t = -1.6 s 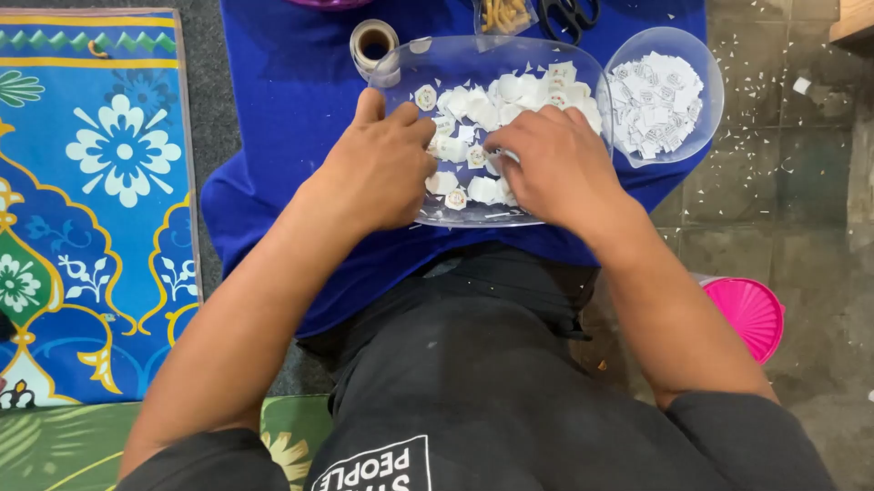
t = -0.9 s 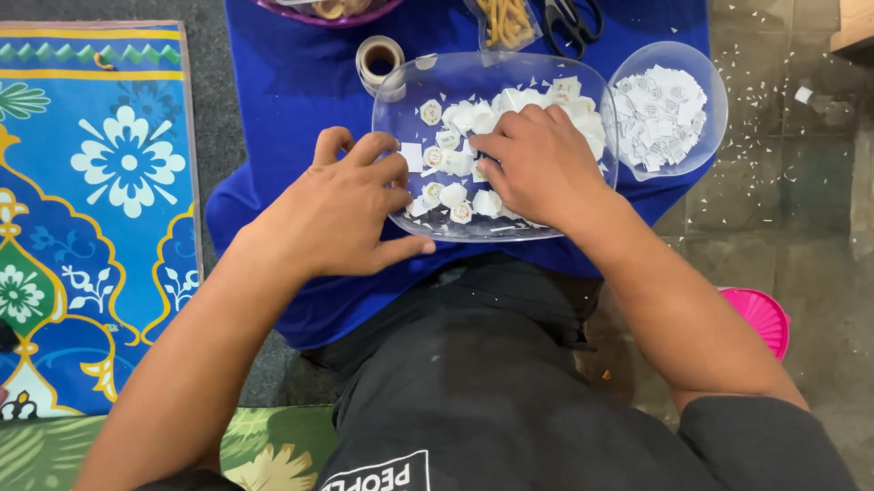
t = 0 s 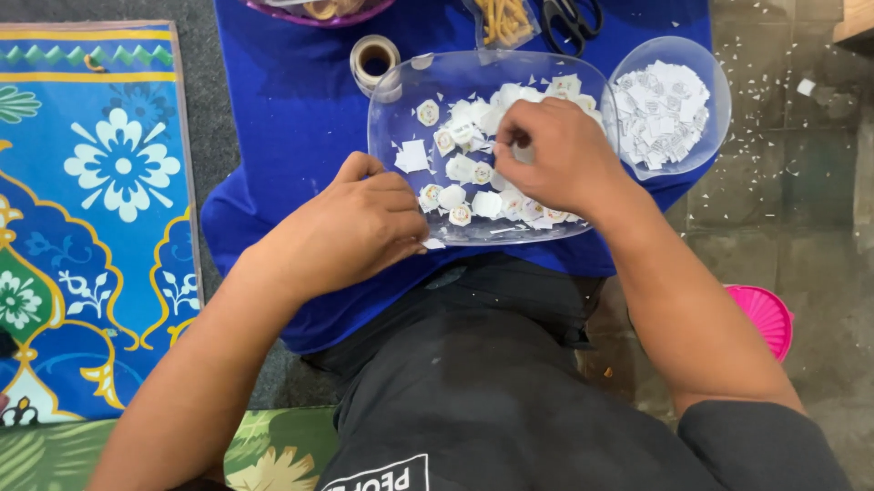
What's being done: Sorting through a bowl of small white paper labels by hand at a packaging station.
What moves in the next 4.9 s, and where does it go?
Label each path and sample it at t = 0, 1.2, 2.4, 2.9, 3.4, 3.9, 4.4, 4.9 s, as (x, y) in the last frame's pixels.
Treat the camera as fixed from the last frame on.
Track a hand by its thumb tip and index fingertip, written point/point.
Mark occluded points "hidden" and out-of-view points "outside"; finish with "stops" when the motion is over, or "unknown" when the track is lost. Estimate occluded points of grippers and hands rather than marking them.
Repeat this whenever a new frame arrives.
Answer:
left hand: (428, 238)/(407, 243) (478, 149)/(491, 115) (388, 131)/(412, 144) (413, 129)/(429, 133) (414, 133)/(423, 142) (424, 194)/(417, 167) (414, 160)/(415, 153) (417, 166)/(410, 159)
right hand: (505, 150)/(505, 149) (510, 151)/(513, 122) (486, 186)/(481, 157) (473, 164)/(477, 137) (449, 148)/(455, 126) (487, 150)/(482, 129) (479, 170)/(469, 155) (489, 171)/(473, 161)

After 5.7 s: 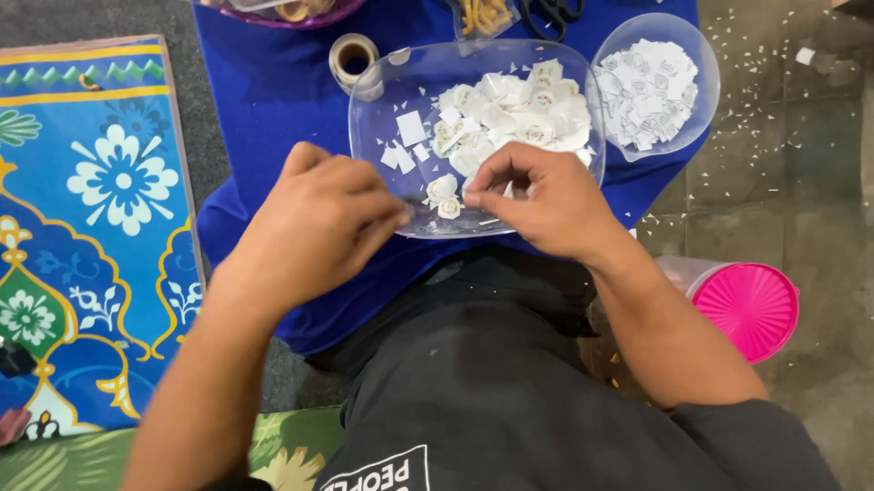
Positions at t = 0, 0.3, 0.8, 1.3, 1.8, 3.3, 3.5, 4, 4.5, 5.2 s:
small white printed paper label: (468, 191) (466, 206) (598, 142) hidden hidden hidden hidden hidden hidden hidden
small white printed paper label: hidden hidden hidden hidden hidden (460, 133) (471, 141) (478, 164) hidden hidden
left hand: (406, 220)/(398, 222) (428, 188)/(439, 194) (453, 177)/(459, 162) (436, 174)/(428, 164) (399, 141)/(420, 151) (451, 146)/(456, 127) (457, 159)/(455, 112) (465, 174)/(469, 128) (419, 85)/(435, 73) (411, 143)/(419, 141)
right hand: (468, 196)/(477, 192) (469, 213)/(467, 197) (601, 137)/(609, 135) (543, 143)/(539, 123) (478, 134)/(481, 129) (515, 134)/(512, 81) (477, 151)/(476, 129) (484, 174)/(478, 164) (678, 108)/(692, 71) (610, 196)/(615, 192)

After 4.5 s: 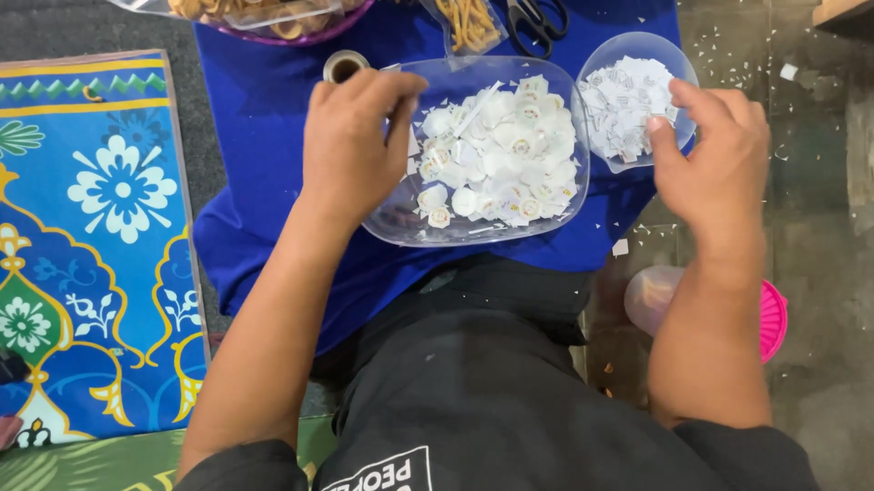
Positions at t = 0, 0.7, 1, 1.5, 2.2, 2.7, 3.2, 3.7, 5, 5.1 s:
left hand: (407, 100)/(422, 88) (403, 155)/(410, 153) (404, 156)/(406, 157) (401, 163)/(402, 157) (420, 185)/(445, 160) (417, 164)/(447, 152) (421, 204)/(427, 197) (417, 181)/(422, 175) (442, 194)/(437, 200) (441, 194)/(433, 197)
right hand: (659, 122)/(671, 87) (595, 207)/(599, 203) (569, 230)/(577, 221) (562, 228)/(568, 219) (564, 226)/(572, 220) (614, 190)/(615, 188) (508, 155)/(508, 142) (503, 144)/(499, 123) (485, 214)/(500, 202) (492, 205)/(498, 196)

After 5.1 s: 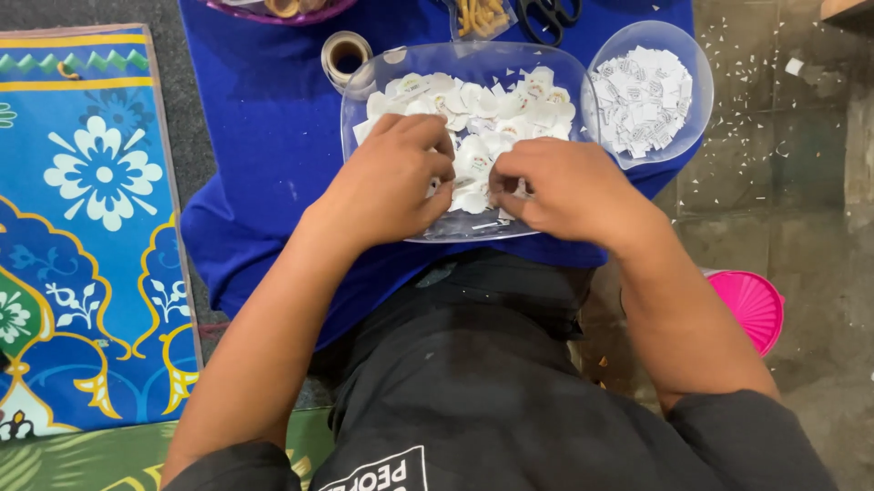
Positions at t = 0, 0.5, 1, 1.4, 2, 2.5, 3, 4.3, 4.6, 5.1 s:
small white printed paper label: hidden (486, 179) (482, 176) (575, 134) hidden hidden hidden hidden hidden hidden
left hand: (449, 186)/(439, 189) (463, 186)/(454, 183) (475, 184)/(484, 186) (506, 161)/(513, 140) (468, 222)/(446, 213) (428, 195)/(420, 160) (403, 152)/(429, 143) (394, 132)/(435, 75) (372, 150)/(431, 101) (434, 118)/(424, 110)
right hand: (501, 199)/(507, 190) (498, 177)/(494, 182) (500, 178)/(490, 186) (583, 132)/(581, 127) (497, 194)/(476, 181) (482, 182)/(469, 141) (495, 155)/(499, 147) (462, 159)/(456, 147) (469, 158)/(480, 149) (483, 141)/(488, 140)

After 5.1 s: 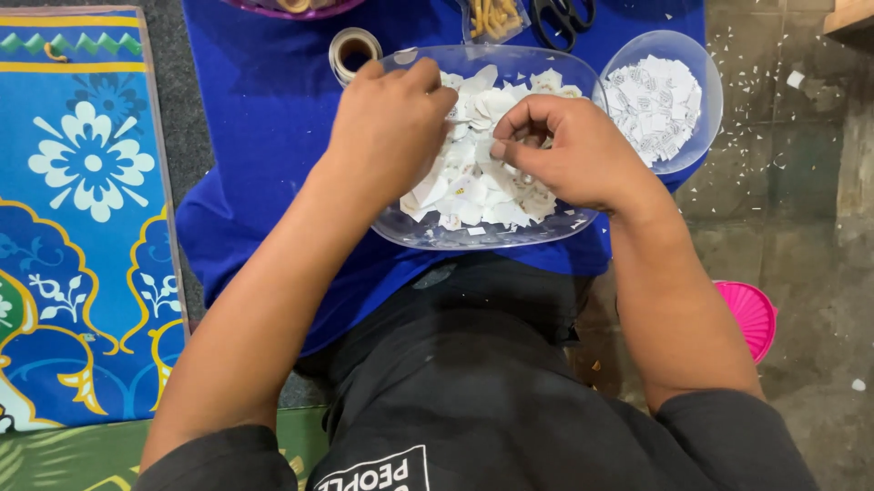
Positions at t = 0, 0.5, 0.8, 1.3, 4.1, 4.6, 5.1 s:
small white printed paper label: hidden (515, 121) (484, 127) (485, 123) hidden hidden hidden
left hand: (443, 122)/(433, 114) (448, 126)/(445, 124) (464, 124)/(460, 131) (476, 132)/(473, 140) unknown
right hand: (495, 149)/(499, 148) (522, 128)/(508, 107) (494, 128)/(494, 127) (492, 122)/(496, 120) (538, 135)/(526, 132) (538, 99)/(520, 100) (603, 90)/(593, 80)

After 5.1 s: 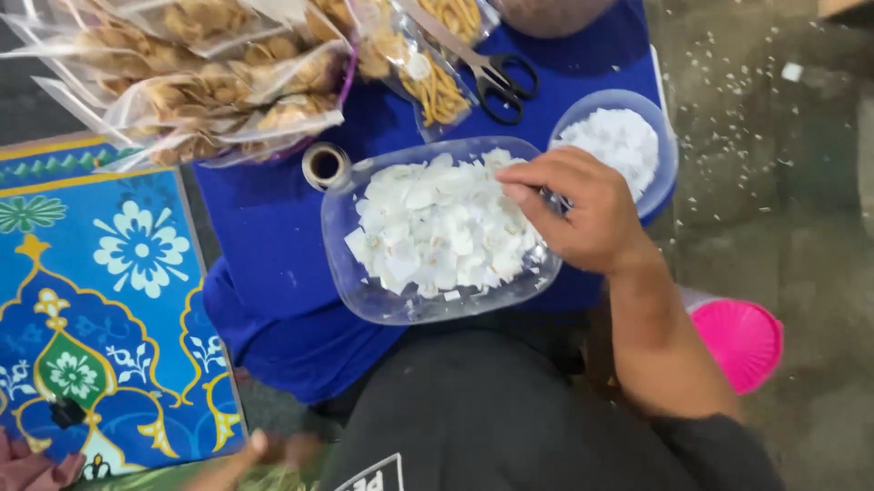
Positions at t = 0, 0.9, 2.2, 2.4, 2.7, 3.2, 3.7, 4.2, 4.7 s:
clear plastic tub of paper labels: (441, 230) (441, 230) (441, 230) (425, 236) (406, 246) (402, 253) (407, 247) stops
small white printed paper label: hidden hidden hidden hidden (439, 229) (511, 228) hidden hidden hidden
right hand: (511, 197)/(502, 188) (477, 341)/(446, 340) (503, 239)/(490, 213) (459, 235)/(456, 216) (444, 236)/(444, 232) (527, 222)/(520, 231) (528, 236)/(523, 233) (467, 341)/(470, 318) (469, 301)/(461, 283)

